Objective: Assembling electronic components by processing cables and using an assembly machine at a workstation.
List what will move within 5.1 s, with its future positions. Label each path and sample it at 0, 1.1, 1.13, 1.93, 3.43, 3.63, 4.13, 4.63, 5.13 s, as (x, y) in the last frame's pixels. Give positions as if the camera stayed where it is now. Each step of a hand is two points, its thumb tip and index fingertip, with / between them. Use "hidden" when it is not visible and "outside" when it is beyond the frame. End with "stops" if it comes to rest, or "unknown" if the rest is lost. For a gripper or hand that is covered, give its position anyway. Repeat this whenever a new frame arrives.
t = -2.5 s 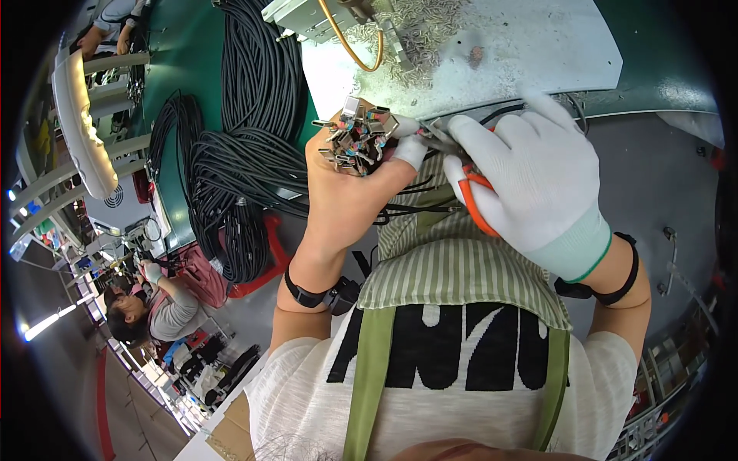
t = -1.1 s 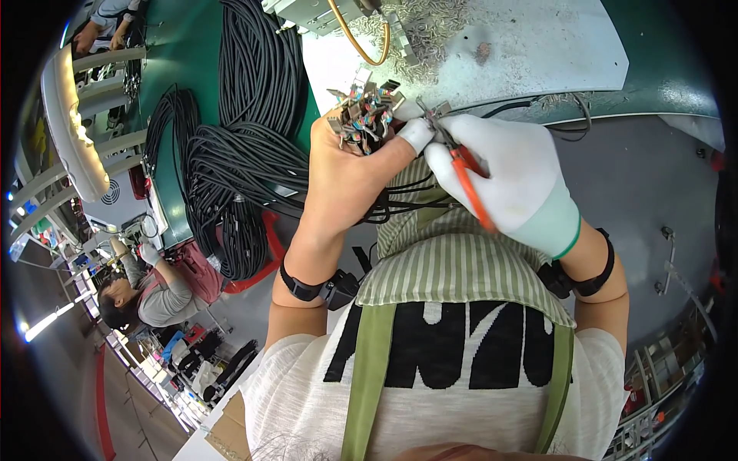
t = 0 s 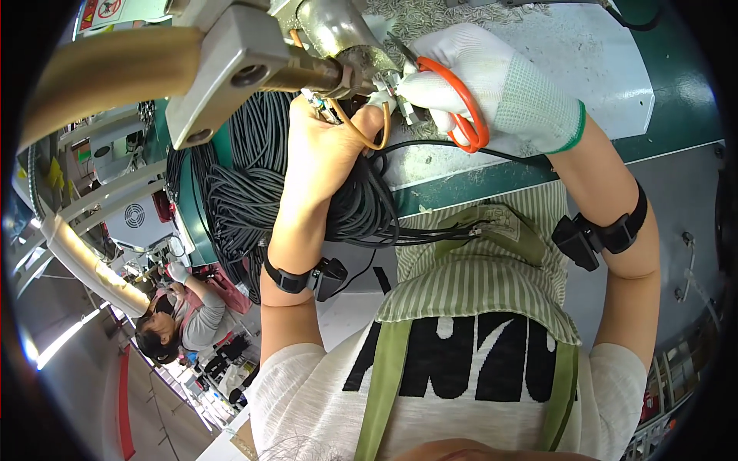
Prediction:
orange-handled scissors: (444, 88) (440, 254) (439, 253) (452, 202) (511, 201) (480, 237) (529, 236) (496, 233) (488, 246)
bundle of black cables with metal connectors: (325, 104) (345, 190) (348, 192) (360, 217) (354, 200) (403, 242) (424, 235) (381, 204) (393, 227)
left hand: (387, 104)/(379, 100) (385, 186)/(385, 175) (389, 188)/(387, 174) (408, 215)/(409, 207) (395, 194)/(396, 185) (434, 251)/(436, 234) (445, 224)/(440, 196) (431, 222)/(433, 200) (439, 212)/(428, 191)
right hand: (399, 89)/(420, 105) (424, 240)/(420, 260) (419, 248)/(416, 270) (424, 203)/(424, 189) (495, 185)/(509, 165) (469, 230)/(472, 190) (494, 230)/(511, 257) (482, 216)/(496, 191) (469, 239)/(480, 225)

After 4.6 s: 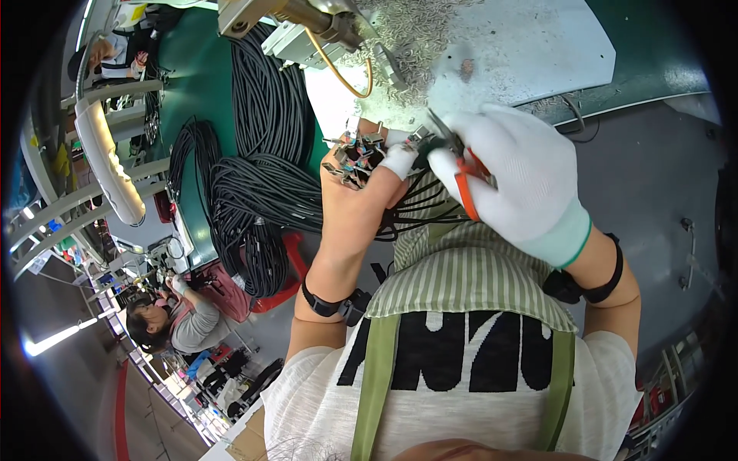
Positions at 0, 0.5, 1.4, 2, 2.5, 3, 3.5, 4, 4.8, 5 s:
orange-handled scissors: (464, 171) (464, 196) (470, 167) (451, 102) (423, 73) (431, 69) (449, 75) (449, 142) (469, 144) (458, 140)
bundle of black cables with metal connectors: (362, 157) (373, 179) (370, 133) (325, 101) (328, 89) (338, 98) (319, 87) (381, 169) (400, 177) (372, 157)
left hand: (407, 171)/(407, 152) (415, 166)/(402, 143) (413, 141)/(408, 138) (356, 97)/(359, 103) (368, 91)/(370, 86) (373, 90)/(367, 82) (364, 87)/(368, 89) (415, 182)/(416, 173) (425, 186)/(419, 170) (416, 170)/(406, 153)
right hand: (449, 157)/(457, 131) (445, 190)/(454, 177) (436, 177)/(436, 180) (422, 97)/(439, 104) (385, 72)/(415, 86) (408, 87)/(415, 87) (424, 86)/(433, 85) (426, 126)/(448, 114) (433, 146)/(454, 143) (420, 144)/(443, 145)

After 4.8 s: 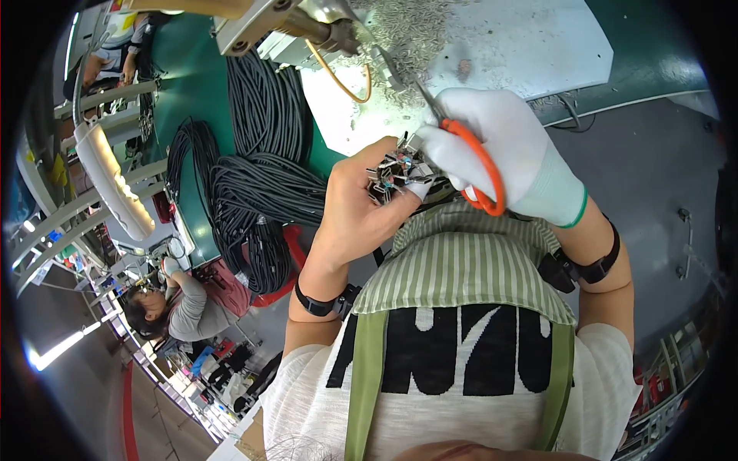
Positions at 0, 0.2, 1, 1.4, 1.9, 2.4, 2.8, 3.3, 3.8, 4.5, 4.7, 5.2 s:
orange-handled scissors: (464, 144) (453, 141) (452, 184) (450, 174) (424, 68) (415, 66) (419, 64) (474, 84) (429, 136) (445, 169) (451, 173) (443, 189)
bundle of black cables with metal connectors: (397, 176) (369, 158) (375, 164) (366, 140) (327, 87) (319, 87) (326, 91) (290, 105) (333, 141) (359, 150) (363, 151) (355, 168)
left hand: (421, 183)/(414, 167) (412, 169)/(402, 152) (410, 154)/(395, 133) (405, 148)/(399, 139) (359, 80)/(358, 86) (365, 84)/(357, 72) (368, 86)/(357, 70) (311, 101)/(325, 94) (368, 151)/(379, 136) (396, 154)/(395, 135) (404, 154)/(395, 127) (388, 158)/(369, 134)
right hand: (428, 147)/(448, 143) (415, 146)/(437, 145) (434, 175)/(446, 168) (432, 161)/(444, 158) (399, 62)/(418, 66) (372, 69)/(392, 78) (378, 65)/(399, 80) (451, 92)/(450, 75) (391, 133)/(408, 145) (458, 148)/(446, 127) (456, 156)/(449, 139) (426, 181)/(430, 167)

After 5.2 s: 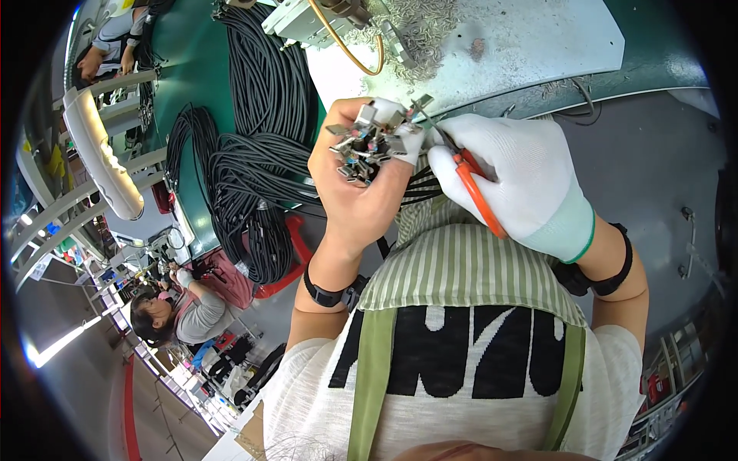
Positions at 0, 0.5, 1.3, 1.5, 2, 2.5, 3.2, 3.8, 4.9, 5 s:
orange-handled scissors: (465, 173) (471, 155) (441, 37) (445, 35) (444, 31) (502, 97) (464, 150) (465, 173) (441, 41) (436, 37)
bundle of black cables with metal connectors: (368, 148) (369, 120) (335, 58) (338, 55) (338, 55) (369, 139) (353, 135) (382, 152) (339, 61) (335, 58)
left hand: (405, 138)/(384, 111) (410, 122)/(409, 121) (380, 58)/(376, 50) (386, 59)/(378, 47) (383, 57)/(377, 46) (407, 145)/(409, 137) (404, 140)/(391, 117) (420, 145)/(403, 114) (375, 61)/(373, 69) (373, 60)/(370, 67)
right hand: (447, 164)/(451, 148) (441, 157)/(448, 156) (398, 35)/(418, 56) (405, 31)/(423, 54) (409, 50)/(431, 49) (468, 83)/(497, 88) (454, 125)/(459, 107) (448, 168)/(452, 153) (405, 38)/(433, 54) (399, 46)/(424, 52)

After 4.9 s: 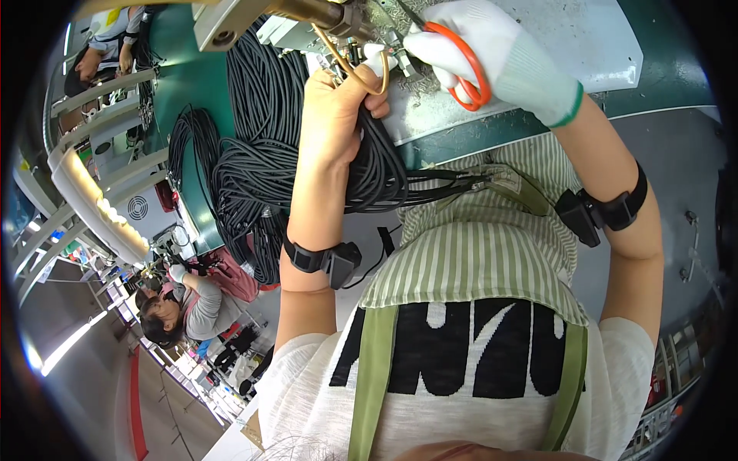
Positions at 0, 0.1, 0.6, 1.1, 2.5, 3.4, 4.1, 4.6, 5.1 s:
orange-handled scissors: (447, 46) (442, 43) (446, 43) (447, 39) (463, 176) (478, 166) (442, 40) (446, 39) (504, 80)
bundle of black cables with metal connectors: (340, 66) (336, 63) (336, 63) (339, 58) (369, 148) (352, 127) (333, 59) (338, 66) (294, 105)
left hand: (377, 66)/(376, 74) (375, 64)/(373, 72) (382, 62)/(377, 57) (383, 60)/(382, 57) (416, 145)/(400, 117) (394, 131)/(387, 125) (380, 59)/(378, 56) (388, 60)/(382, 51) (320, 89)/(340, 94)
right hand: (409, 43)/(439, 60) (403, 54)/(430, 58) (406, 53)/(428, 63) (404, 37)/(423, 58) (456, 160)/(466, 146) (449, 155)/(465, 153) (401, 40)/(419, 58) (408, 42)/(422, 61) (467, 69)/(494, 67)

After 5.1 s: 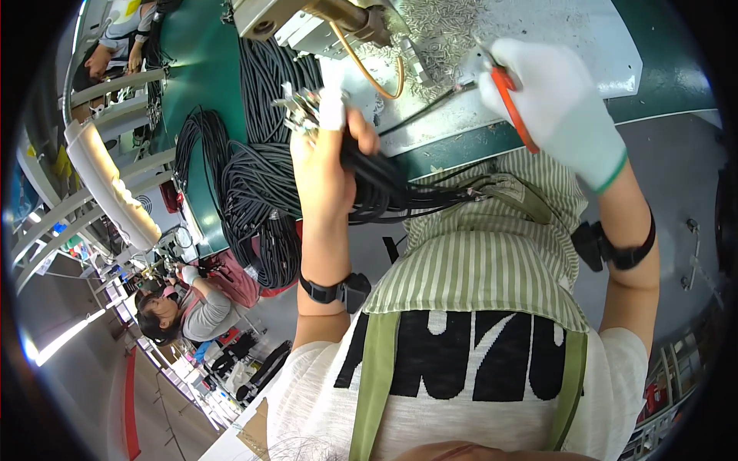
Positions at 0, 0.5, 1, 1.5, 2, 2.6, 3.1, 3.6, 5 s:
orange-handled scissors: (505, 90) (510, 169) (510, 156) (482, 186) (490, 189) (496, 173) (468, 75) (444, 60) (460, 57)
bundle of black cables with metal connectors: (303, 111) (417, 157) (416, 139) (386, 135) (412, 163) (394, 134) (348, 85) (352, 72) (327, 67)
left hand: (329, 96)/(347, 101) (431, 158)/(420, 139) (455, 159)/(456, 139) (436, 143)/(430, 128) (442, 150)/(425, 128) (433, 144)/(427, 129) (369, 83)/(373, 86) (381, 70)/(383, 74) (368, 65)/(372, 62)
right hand: (470, 80)/(496, 77) (478, 158)/(478, 176) (493, 163)/(494, 144) (473, 171)/(471, 141) (462, 181)/(484, 182) (468, 175)/(485, 172) (431, 73)/(447, 88) (422, 62)/(445, 58) (436, 61)/(455, 72)

